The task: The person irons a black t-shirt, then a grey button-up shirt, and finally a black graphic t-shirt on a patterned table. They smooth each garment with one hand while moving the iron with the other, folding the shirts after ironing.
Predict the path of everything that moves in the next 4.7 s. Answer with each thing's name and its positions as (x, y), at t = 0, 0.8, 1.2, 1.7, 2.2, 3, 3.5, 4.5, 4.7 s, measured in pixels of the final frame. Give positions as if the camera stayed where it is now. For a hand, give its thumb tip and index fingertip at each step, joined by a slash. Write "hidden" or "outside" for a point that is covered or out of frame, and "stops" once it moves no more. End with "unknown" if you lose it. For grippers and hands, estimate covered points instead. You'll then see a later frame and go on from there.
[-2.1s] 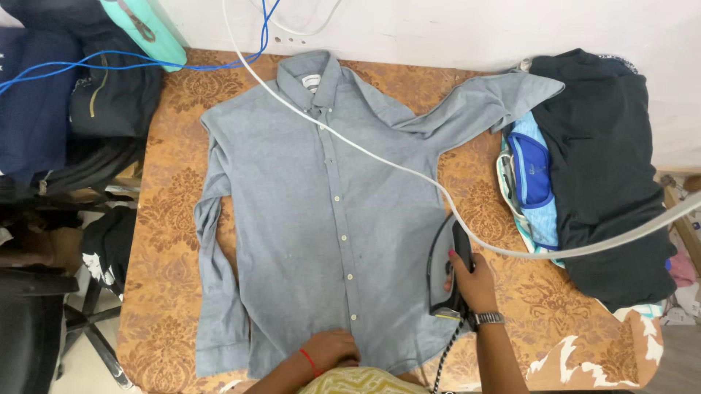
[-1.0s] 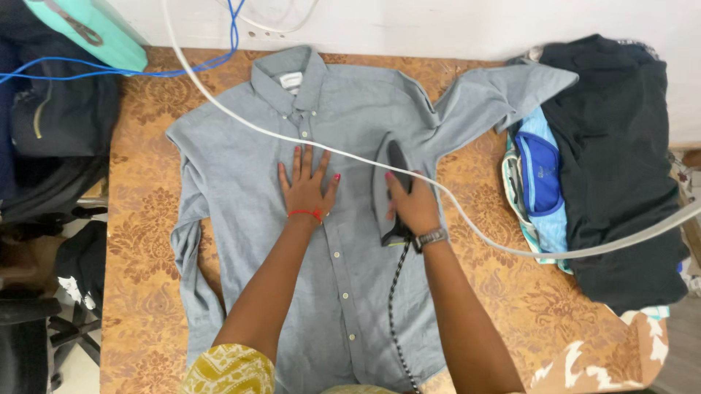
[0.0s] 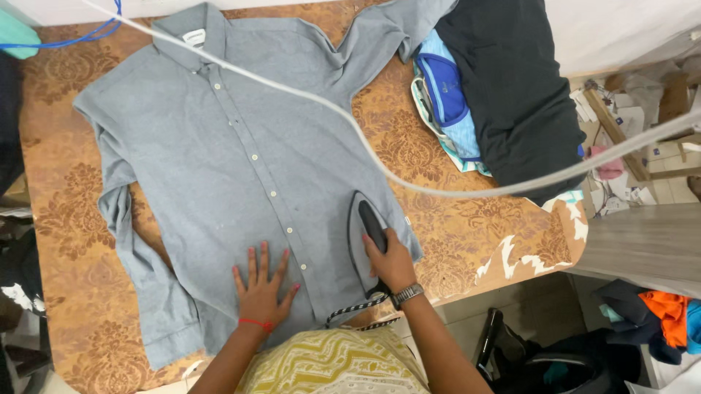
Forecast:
black and grey electric iron: (369, 241) (339, 263) (301, 231) (321, 319) (212, 179) (194, 145) (219, 222) (353, 306) (462, 244)
grey button-up shirt: (263, 186) (298, 185) (309, 181) (297, 182) stops
left hand: (298, 283)/(287, 248) (308, 341)/(305, 319) (312, 340)/(311, 334) (270, 311)/(272, 304) (253, 264)/(195, 209) (181, 173)/(156, 149) (178, 172)/(157, 147) (251, 202)/(245, 171) (251, 229)/(244, 197)
right hand: (364, 241)/(378, 242) (339, 263)/(355, 251) (289, 228)/(311, 223) (321, 319)/(332, 308) (201, 165)/(226, 171) (184, 130)/(206, 140) (215, 227)/(240, 220) (361, 315)/(371, 302) (462, 244)/(471, 242)

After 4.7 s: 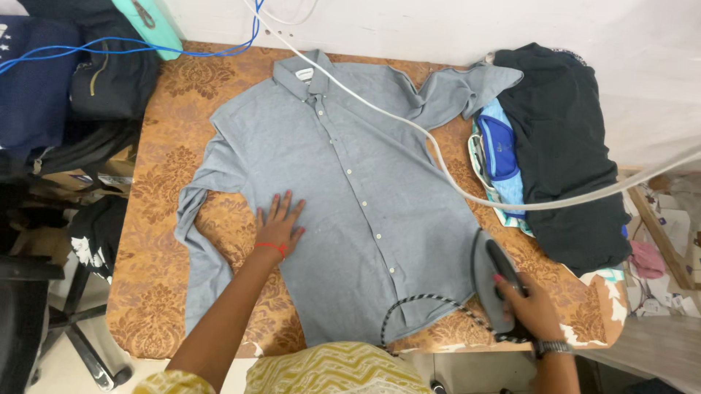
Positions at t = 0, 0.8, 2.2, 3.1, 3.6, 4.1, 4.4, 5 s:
black and grey electric iron: (496, 282) (500, 262) (500, 262) (500, 262) (500, 262) (500, 262) (500, 262) (528, 280)
grey button-up shirt: (356, 192) (354, 201) (394, 168) (411, 166) (410, 172) (410, 164) (404, 167) (397, 164)
left hand: (301, 232)/(302, 202) (317, 264)/(317, 257) (174, 270)/(166, 261) (189, 286)/(191, 271) (223, 270)/(210, 255) (169, 256)/(146, 254) (169, 260)/(148, 264) (165, 253)/(144, 249)
right hand: (496, 283)/(502, 285) (403, 237)/(408, 219) (410, 125)/(410, 123) (425, 151)/(424, 155) (429, 147)/(429, 151) (338, 115)/(349, 94) (451, 178)/(470, 157) (551, 269)/(562, 280)

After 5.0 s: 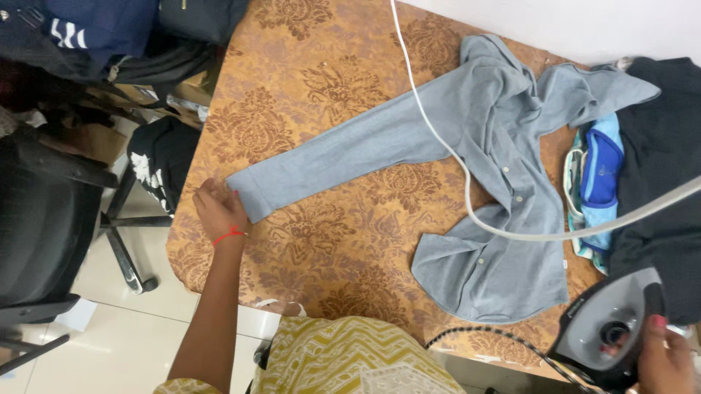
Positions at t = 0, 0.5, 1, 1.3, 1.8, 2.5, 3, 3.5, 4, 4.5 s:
black and grey electric iron: (611, 326) (304, 197) (356, 152) (417, 132) (344, 167) (342, 176) (438, 129) (366, 220) (567, 317) (601, 329)
grey button-up shirt: (498, 164) (497, 161) (497, 161) (497, 161) (497, 161) (497, 161) (497, 161) (476, 179) (436, 191) (428, 188)
left hand: (235, 193)/(216, 183) (255, 196)/(242, 173) (269, 200)/(240, 178) (270, 201)/(242, 178) (270, 204)/(244, 178) (268, 206)/(244, 180) (269, 205)/(246, 180) (201, 212)/(188, 206) (224, 180)/(204, 157) (282, 180)/(273, 170)
right hand: (629, 318)/(633, 330) (306, 203)/(324, 193) (365, 149)/(383, 154) (426, 115)/(441, 130) (340, 168)/(360, 169) (333, 176)/(353, 174) (436, 122)/(448, 136) (356, 216)/(369, 219) (568, 299)/(578, 313) (604, 314)/(610, 315)

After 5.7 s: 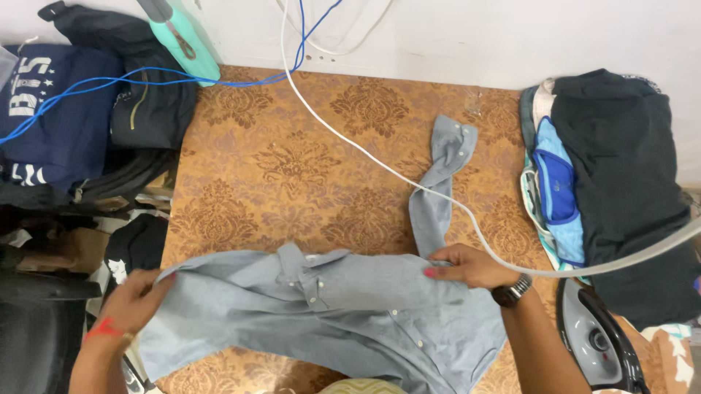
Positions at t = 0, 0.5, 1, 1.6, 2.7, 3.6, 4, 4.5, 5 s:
black and grey electric iron: (597, 339) (597, 339) (597, 339) (597, 339) (597, 339) (584, 317) (586, 347) (554, 319) (485, 301)
grey button-up shirt: (356, 306) (575, 162) (543, 131) (449, 178) (407, 172) (399, 180) stops
left hand: (169, 279)/(175, 277) (514, 41)/(515, 22) unknown

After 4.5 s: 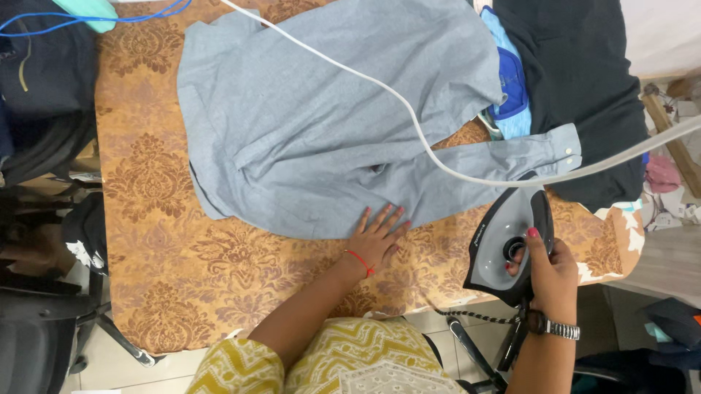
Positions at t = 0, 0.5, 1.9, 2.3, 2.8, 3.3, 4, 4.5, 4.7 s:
black and grey electric iron: (510, 241) (444, 232) (344, 220) (386, 223) (463, 250) (478, 248) (341, 302) (328, 251) (402, 209)
grey button-up shirt: (340, 115) (340, 115) (340, 115) (340, 115) (340, 115) (340, 115) (320, 148) (298, 173) (300, 171)
left hand: (397, 247)/(408, 223) (354, 197)/(364, 177) (308, 224)/(296, 194) (306, 225)/(294, 195) (302, 228)/(292, 199) (323, 233)/(318, 199) (345, 307)/(348, 301) (327, 323)/(328, 322) (335, 320)/(337, 318)
right hand: (531, 233)/(527, 242) (461, 223)/(462, 230) (356, 215)/(373, 213) (403, 211)/(419, 213) (474, 232)/(483, 241) (468, 234)/(479, 239) (395, 237)/(410, 222) (394, 173)/(410, 167) (460, 137)/(476, 149)

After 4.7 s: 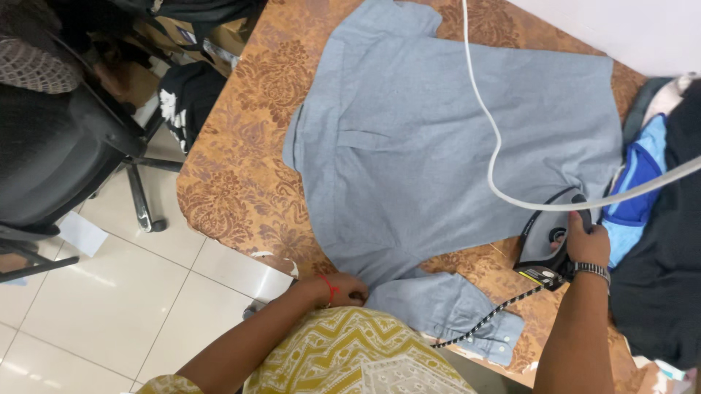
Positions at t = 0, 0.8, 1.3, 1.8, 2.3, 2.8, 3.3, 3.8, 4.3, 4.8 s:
black and grey electric iron: (553, 239) (488, 202) (570, 272) (535, 258) (591, 326) stops
grey button-up shirt: (438, 153) (424, 134) (424, 134) (424, 134) (428, 144) (413, 146) (407, 101) (435, 164) (403, 189) (403, 189)
left hand: (363, 297)/(363, 296) (314, 158)/(296, 131) (345, 167)/(330, 131) (326, 250)/(336, 237) (343, 233)/(324, 232) (296, 231)/(295, 240) (241, 62)/(248, 63) (206, 244)/(217, 242) (298, 200)/(289, 169) (318, 110)/(312, 96)
right hand: (569, 211)/(573, 230) (497, 192)/(504, 201) (588, 258)/(594, 271) (546, 251)/(552, 262) (611, 314)/(620, 330) (513, 245)/(497, 250) (599, 132)/(585, 133) (613, 275)/(610, 293) (481, 240)/(511, 224) (516, 163)/(532, 152)

